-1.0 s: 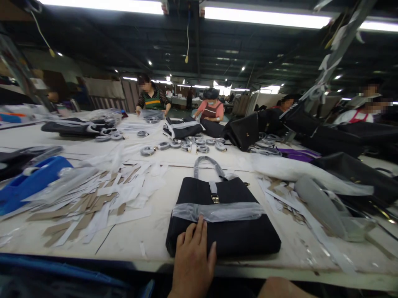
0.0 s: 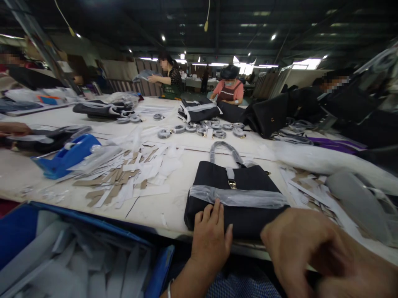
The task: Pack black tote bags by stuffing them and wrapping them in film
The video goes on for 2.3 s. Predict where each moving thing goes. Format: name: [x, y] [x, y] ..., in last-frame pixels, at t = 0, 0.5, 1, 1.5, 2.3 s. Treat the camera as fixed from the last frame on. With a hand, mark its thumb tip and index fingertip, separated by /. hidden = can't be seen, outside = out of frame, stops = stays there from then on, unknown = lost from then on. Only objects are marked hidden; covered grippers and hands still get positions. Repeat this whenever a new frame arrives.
left hand: [229, 224]/[224, 205] [231, 226]/[223, 205] [230, 228]/[227, 209] [208, 212]/[211, 198] [207, 212]/[212, 198]
right hand: [316, 297]/outside [214, 197]/[216, 205] [209, 197]/[217, 203] [214, 199]/[220, 206] [230, 201]/[245, 211]

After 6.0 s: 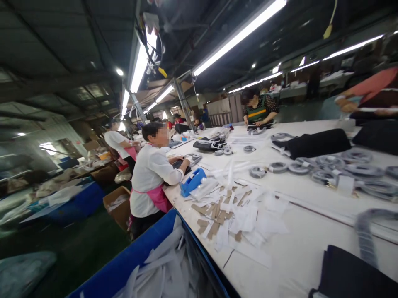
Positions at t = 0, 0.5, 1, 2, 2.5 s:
black tote bag: [361, 280] [361, 280] [361, 280] outside outside

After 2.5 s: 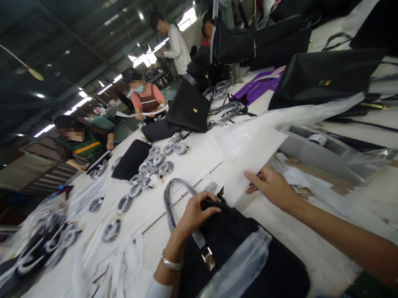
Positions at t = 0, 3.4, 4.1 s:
black tote bag: [243, 257] [250, 235] [229, 251]
white foam sheet: [255, 163] hidden [251, 210]
left hand: [222, 209]/[217, 202] [212, 201]/[212, 201] [245, 224]/[246, 224]

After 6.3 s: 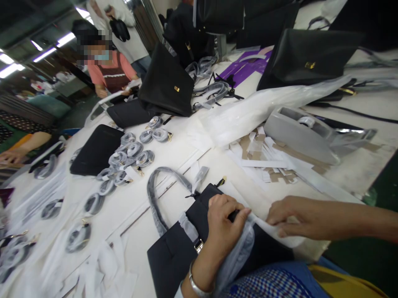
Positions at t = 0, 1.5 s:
black tote bag: [215, 244] [200, 246]
white foam sheet: [255, 214] [220, 198]
left hand: [246, 206]/[244, 212] [205, 211]/[202, 213]
right hand: [270, 224]/[272, 230] [213, 203]/[229, 207]

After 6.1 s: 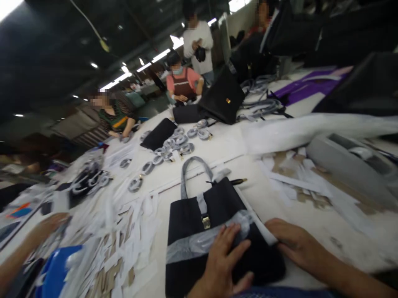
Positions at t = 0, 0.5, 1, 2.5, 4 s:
white foam sheet: [255, 217] [257, 225] [253, 218] [244, 222] hidden
left hand: [252, 278]/[249, 243] [239, 259]/[249, 249] unknown
right hand: [271, 246]/[264, 245] [287, 244]/[304, 263] [271, 231]/[279, 245] [239, 220]/[238, 199] unknown

